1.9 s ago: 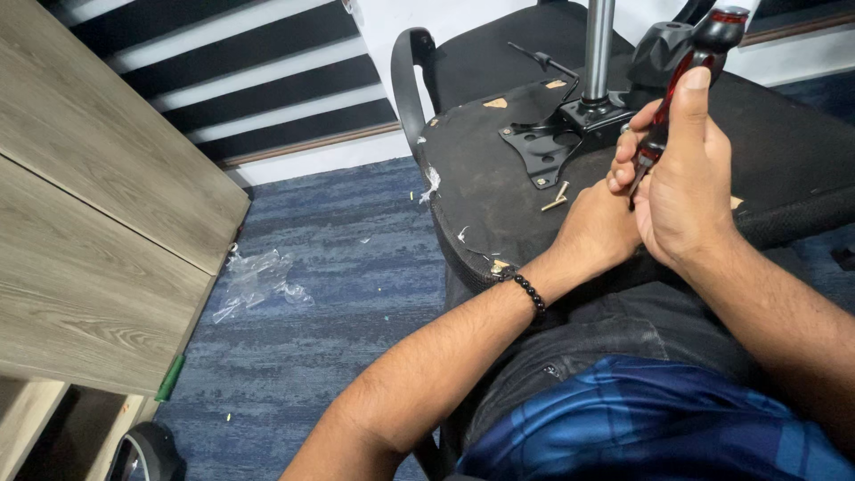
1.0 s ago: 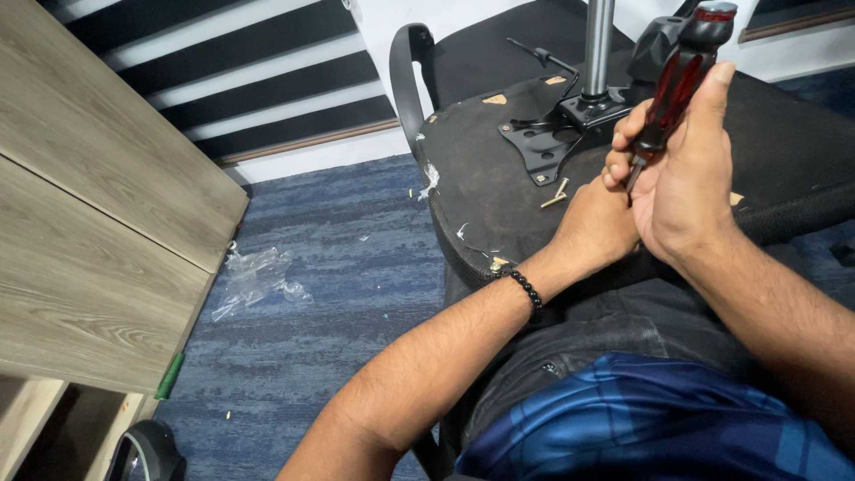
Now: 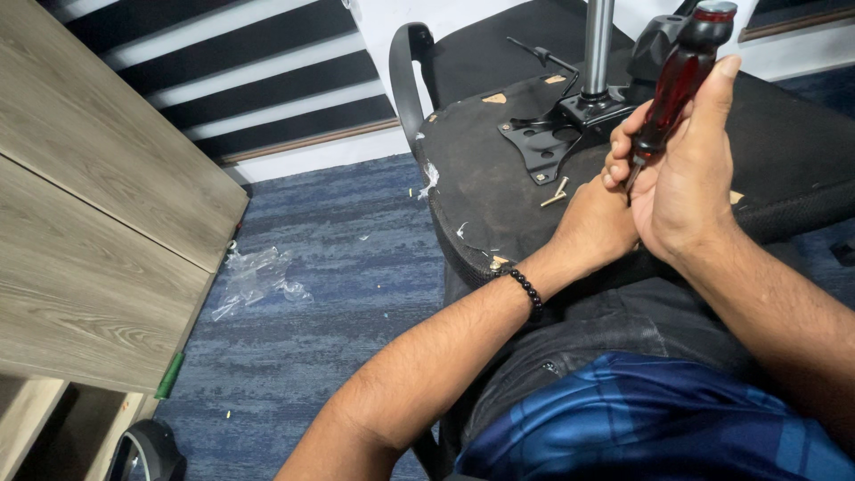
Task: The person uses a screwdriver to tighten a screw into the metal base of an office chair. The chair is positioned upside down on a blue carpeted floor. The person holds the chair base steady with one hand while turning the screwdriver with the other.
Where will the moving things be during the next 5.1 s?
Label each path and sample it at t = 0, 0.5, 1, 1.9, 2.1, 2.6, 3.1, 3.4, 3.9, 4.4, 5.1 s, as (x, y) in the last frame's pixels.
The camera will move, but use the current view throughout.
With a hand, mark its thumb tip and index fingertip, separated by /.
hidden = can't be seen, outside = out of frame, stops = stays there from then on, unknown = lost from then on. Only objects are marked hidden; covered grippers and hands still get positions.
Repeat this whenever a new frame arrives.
red and black screwdriver: (675, 90) (678, 87) (682, 88) (690, 87) (690, 87) (690, 87) (689, 87) (691, 86) (694, 87) (703, 88) (703, 89)
left hand: (655, 197)/(636, 194) (656, 201)/(637, 194) (654, 201)/(636, 200) (653, 200)/(637, 204) (654, 201)/(635, 205) (654, 200)/(638, 199) (654, 200)/(637, 203) (653, 199)/(636, 202) (653, 204)/(634, 204) (656, 208)/(635, 212) (657, 209)/(635, 213)
right hand: (744, 84)/(647, 143) (749, 83)/(648, 144) (757, 84)/(650, 141) (765, 84)/(657, 142) (762, 85)/(656, 144) (761, 85)/(652, 141) (760, 86)/(653, 144) (763, 86)/(655, 143) (769, 86)/(658, 145) (777, 88)/(667, 144) (776, 91)/(664, 144)

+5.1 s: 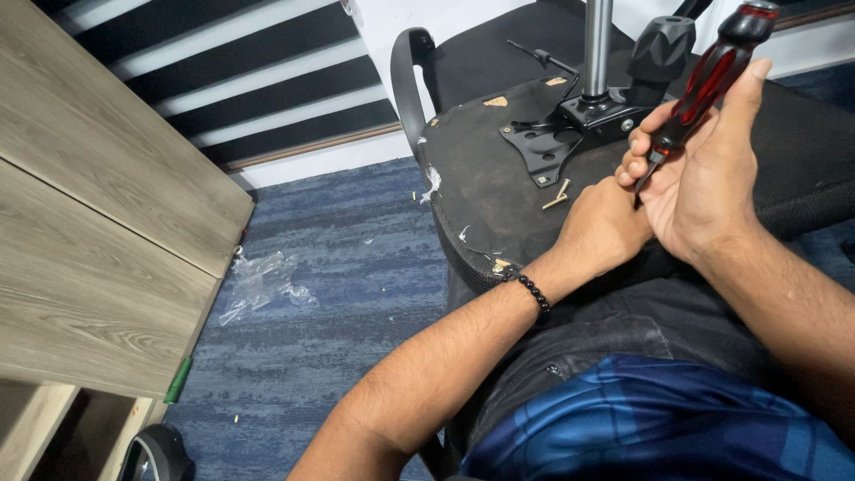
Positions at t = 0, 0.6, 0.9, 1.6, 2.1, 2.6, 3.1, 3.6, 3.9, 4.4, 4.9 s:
red and black screwdriver: (704, 88) (700, 86) (702, 86) (703, 88) (692, 86) (663, 96) (658, 95) (668, 95) (670, 94) (676, 90) (680, 88)
left hand: (660, 209)/(638, 213) (660, 207)/(638, 208) (658, 207)/(639, 208) (658, 207)/(640, 210) (657, 204)/(639, 211) (661, 196)/(651, 200) (661, 195)/(652, 200) (662, 197)/(656, 190) (660, 198)/(650, 198) stops
right hand: (778, 89)/(666, 144) (777, 86)/(664, 142) (778, 87)/(664, 142) (778, 87)/(666, 143) (764, 80)/(671, 135) (715, 79)/(652, 103) (711, 78)/(633, 137) (737, 77)/(637, 136) (729, 81)/(642, 135) (742, 87)/(641, 135) (740, 84)/(644, 133)

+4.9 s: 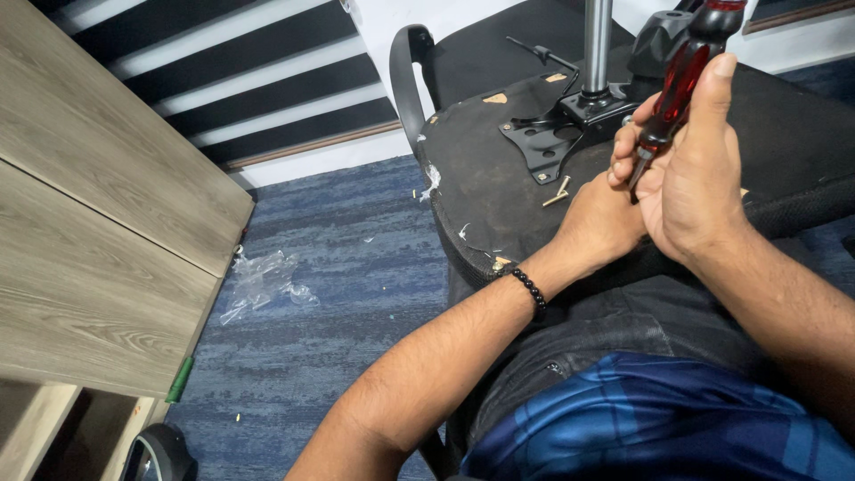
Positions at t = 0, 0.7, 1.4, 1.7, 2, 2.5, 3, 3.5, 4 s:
red and black screwdriver: (680, 83) (700, 81) (703, 81) (704, 82) (705, 82) (711, 84) (718, 86) (703, 86) (696, 94)
left hand: (665, 194)/(646, 194) (664, 200)/(643, 202) (665, 203)/(643, 206) (666, 203)/(642, 208) (664, 203)/(640, 210) (664, 202)/(641, 209) (657, 205)/(642, 211) (662, 206)/(639, 215) (667, 206)/(641, 205)
right hand: (740, 78)/(644, 129) (766, 81)/(663, 134) (769, 82)/(664, 133) (769, 83)/(664, 132) (770, 83)/(665, 132) (782, 84)/(673, 135) (790, 86)/(680, 129) (779, 79)/(673, 143) (782, 81)/(669, 145)

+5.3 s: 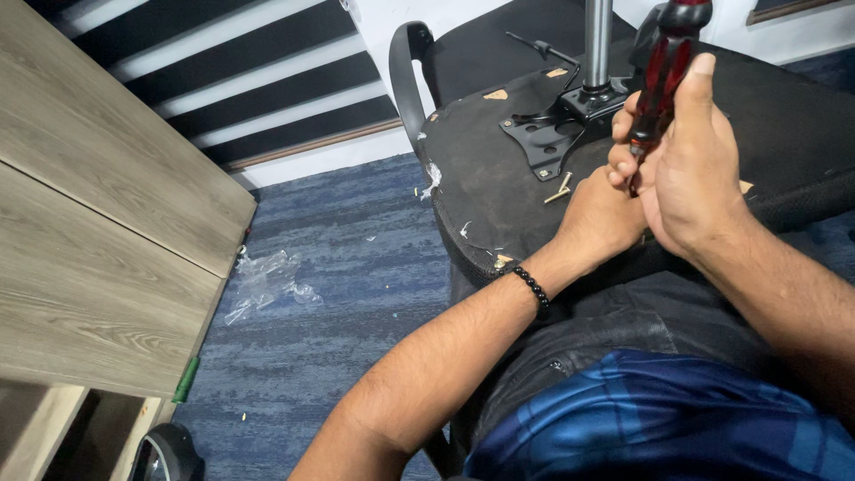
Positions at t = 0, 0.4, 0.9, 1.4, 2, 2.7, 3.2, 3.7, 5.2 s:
left hand: (660, 192)/(644, 202) (658, 182)/(644, 200) (658, 188)/(648, 179) (658, 188)/(643, 200) (659, 191)/(647, 203) (659, 189)/(653, 195) stops
right hand: (720, 62)/(635, 110) (692, 70)/(638, 98) (711, 73)/(626, 114) (726, 64)/(629, 126) (722, 63)/(632, 134) (736, 62)/(635, 126) (734, 70)/(633, 137) (739, 77)/(634, 139) (728, 64)/(630, 125)

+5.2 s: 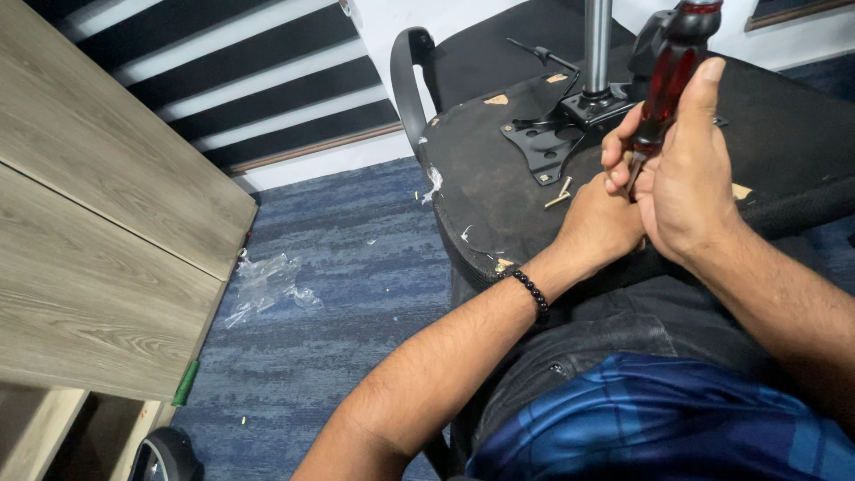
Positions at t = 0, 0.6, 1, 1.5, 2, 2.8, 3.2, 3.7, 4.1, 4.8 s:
red and black screwdriver: (665, 88) (665, 86) (669, 84) (682, 83) (691, 83) (707, 85) (719, 87) (682, 87) (669, 84) (661, 85)
right hand: (727, 73)/(630, 132) (727, 72)/(626, 131) (732, 75)/(630, 130) (748, 78)/(644, 132) (762, 80)/(657, 137) (778, 87)/(666, 140) (791, 90)/(675, 138) (745, 82)/(657, 134) (729, 70)/(641, 135) (714, 73)/(641, 123)

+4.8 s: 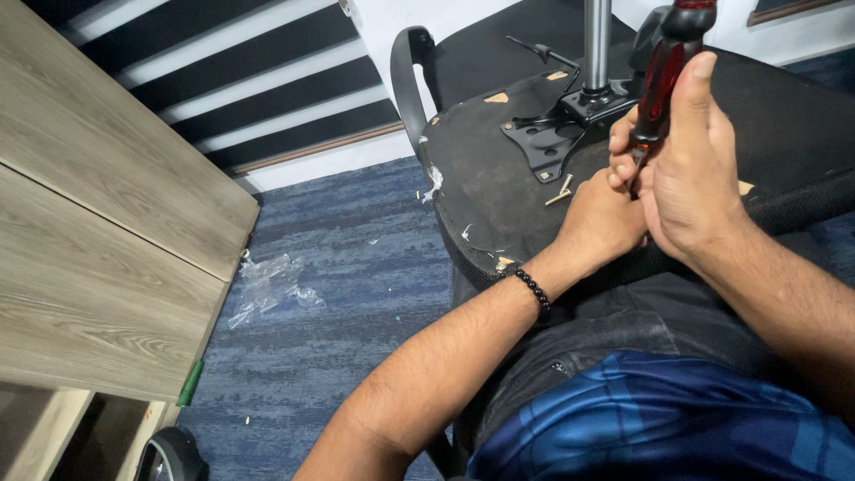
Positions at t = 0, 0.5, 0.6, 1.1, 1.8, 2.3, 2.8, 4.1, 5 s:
red and black screwdriver: (660, 80) (675, 81) (677, 81) (683, 80) (675, 80) (688, 79) (702, 80) (720, 83) (724, 85)
right hand: (713, 67)/(641, 118) (744, 75)/(642, 126) (735, 79)/(646, 142) (751, 79)/(648, 135) (739, 72)/(640, 131) (753, 78)/(651, 129) (775, 78)/(668, 131) (793, 85)/(682, 131) (799, 86)/(687, 130)

